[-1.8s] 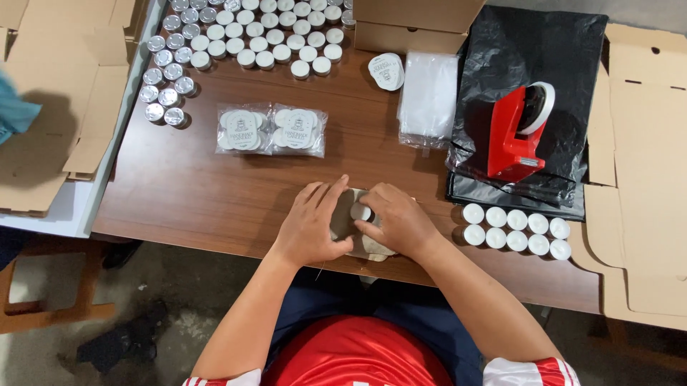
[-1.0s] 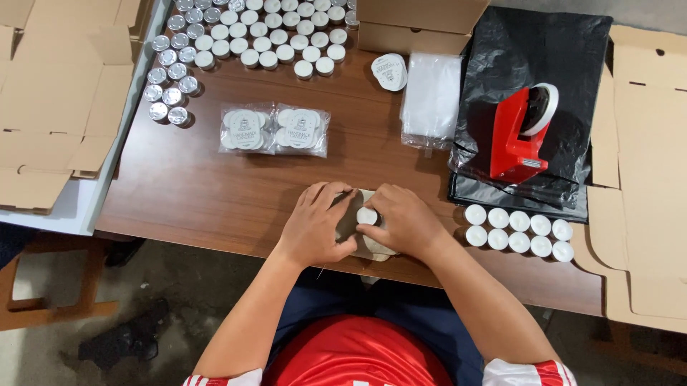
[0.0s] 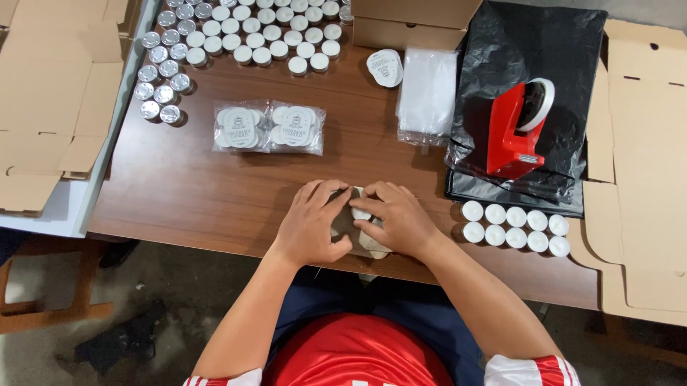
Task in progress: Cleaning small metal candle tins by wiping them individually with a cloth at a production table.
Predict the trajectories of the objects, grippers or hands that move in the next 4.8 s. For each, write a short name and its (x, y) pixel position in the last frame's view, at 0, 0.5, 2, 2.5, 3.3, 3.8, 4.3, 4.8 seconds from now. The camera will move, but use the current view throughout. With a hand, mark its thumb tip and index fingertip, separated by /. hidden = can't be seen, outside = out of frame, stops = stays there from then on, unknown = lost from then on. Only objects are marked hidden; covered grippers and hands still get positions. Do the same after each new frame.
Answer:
right hand: (357, 222)/(353, 205) (359, 225)/(353, 210) (362, 213)/(352, 206) (361, 228)/(356, 213) (360, 212)/(360, 196) (354, 227)/(356, 210) (358, 206)/(364, 195) (357, 209)/(357, 187)

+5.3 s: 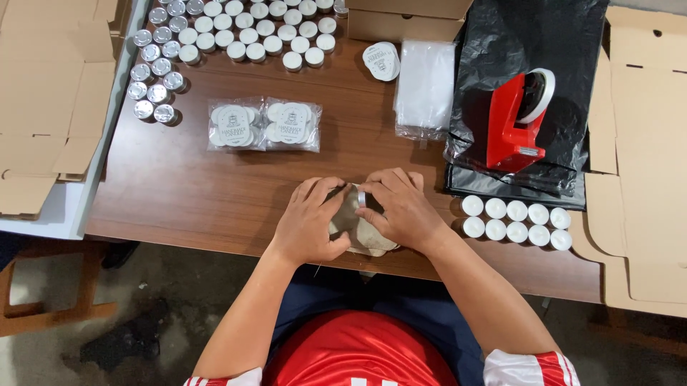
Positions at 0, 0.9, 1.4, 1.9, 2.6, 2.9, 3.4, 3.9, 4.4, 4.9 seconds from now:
left hand: (345, 237)/(349, 191) (342, 236)/(347, 193) (344, 236)/(345, 195) (344, 236)/(348, 191) (343, 237)/(347, 191) (343, 237)/(347, 190) (356, 241)/(348, 188) stops

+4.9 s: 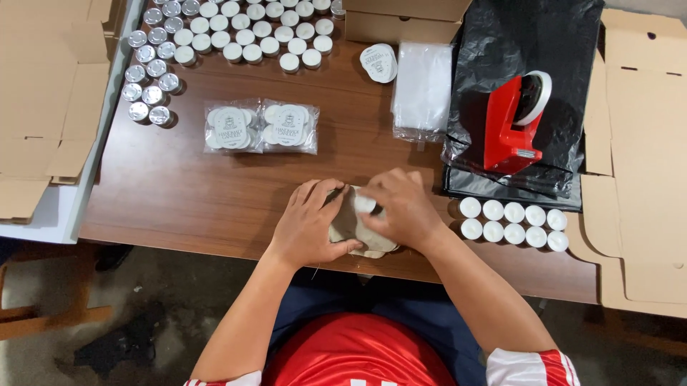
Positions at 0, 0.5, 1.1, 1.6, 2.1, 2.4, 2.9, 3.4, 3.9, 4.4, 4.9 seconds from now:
white tealight candle in metal tin: (366, 204) (367, 201) (357, 210) (353, 201) (352, 211) (358, 199) (361, 209) (359, 201) (358, 200) (358, 210) (355, 203)
left hand: (357, 246)/(346, 190) (358, 247)/(347, 190) (358, 248)/(347, 190) (358, 247)/(347, 192) (358, 250)/(348, 194) (357, 250)/(347, 194) (359, 249)/(347, 192) (360, 250)/(341, 207) (359, 249)/(347, 195) stops
right hand: (361, 214)/(359, 195) (362, 209)/(361, 193) (355, 220)/(353, 200) (356, 210)/(350, 196) (348, 222)/(353, 207) (353, 206)/(357, 195) (354, 224)/(362, 202) (353, 215)/(359, 193) (354, 211)/(355, 194) (355, 223)/(362, 205) (354, 216)/(358, 194)

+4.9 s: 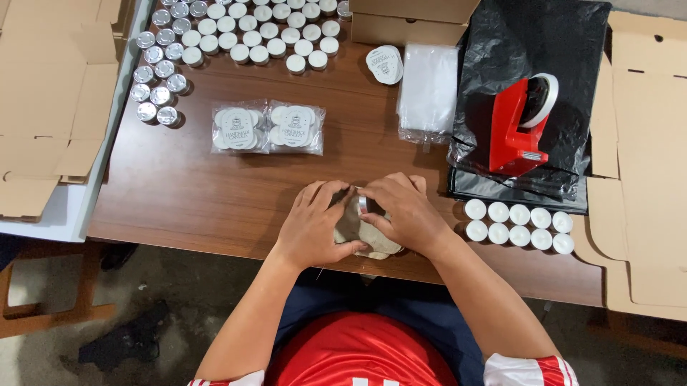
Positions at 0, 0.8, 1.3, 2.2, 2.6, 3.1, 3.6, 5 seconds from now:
white tealight candle in metal tin: (363, 204) (396, 209) (404, 211) (601, 266) (596, 267) (567, 270) stops
white tealight candle in metal tin: (192, 56) (192, 56) (192, 56) (192, 56) (192, 56) (192, 56) (192, 56) (328, 174)
left hand: (361, 249)/(353, 194) (368, 251)/(353, 193) (366, 250)/(352, 196) (368, 244)/(355, 193) (371, 246)/(358, 193) (374, 254)/(366, 198) (301, 166)/(291, 142) (336, 193)/(342, 170)
right hand: (359, 216)/(364, 195) (399, 217)/(376, 192) (382, 228)/(390, 198) (557, 273)/(579, 267) (556, 272)/(579, 267) (417, 253)/(420, 235) (367, 238)/(368, 219) (376, 241)/(373, 214)

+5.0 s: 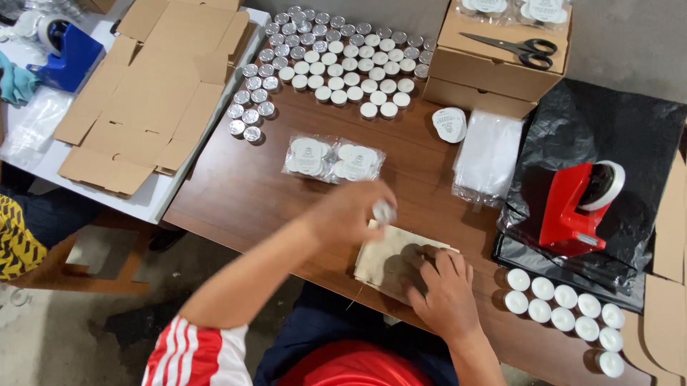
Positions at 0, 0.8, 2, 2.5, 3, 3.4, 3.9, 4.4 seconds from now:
white tealight candle in metal tin: (383, 211) (399, 253) (416, 273) (417, 255) (415, 261) (417, 252) (420, 250) (414, 255)
left hand: (383, 230)/(394, 210) (394, 281)/(395, 228) stops
right hand: (410, 284)/(413, 258) (395, 263)/(396, 249) (414, 285)/(409, 269) (413, 268)/(415, 245) (406, 268)/(412, 253) (405, 263)/(415, 241) (410, 255)/(413, 241) (406, 262)/(411, 249)

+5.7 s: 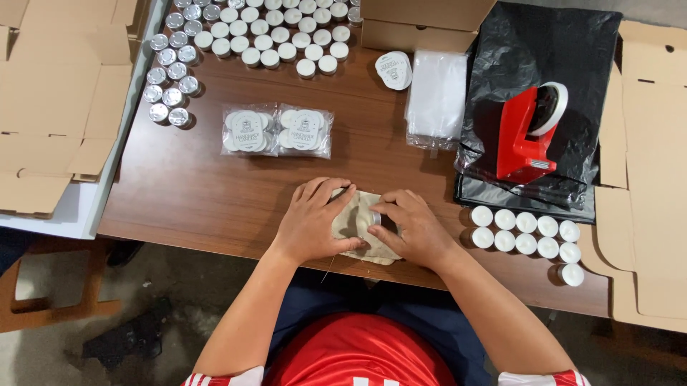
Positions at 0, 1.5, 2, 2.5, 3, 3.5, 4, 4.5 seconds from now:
white tealight candle in metal tin: (376, 219) (467, 273) (545, 269) stops
white tealight candle in metal tin: (306, 68) (306, 68) (306, 68) (306, 68) (306, 68) (309, 70) (306, 70) (364, 219)
left hand: (362, 245)/(354, 192) (364, 247)/(355, 194) (366, 247)/(356, 194) (369, 249)/(357, 196) (357, 236)/(356, 194) (315, 82)/(311, 74) (311, 73)/(306, 67) (362, 239)/(370, 204)
right hand: (370, 227)/(373, 211) (455, 281)/(468, 265) (530, 274)/(541, 268) (484, 259)/(491, 249) (371, 235)/(371, 215) (367, 234)/(371, 215) (370, 236)/(372, 215) (380, 231)/(378, 208)

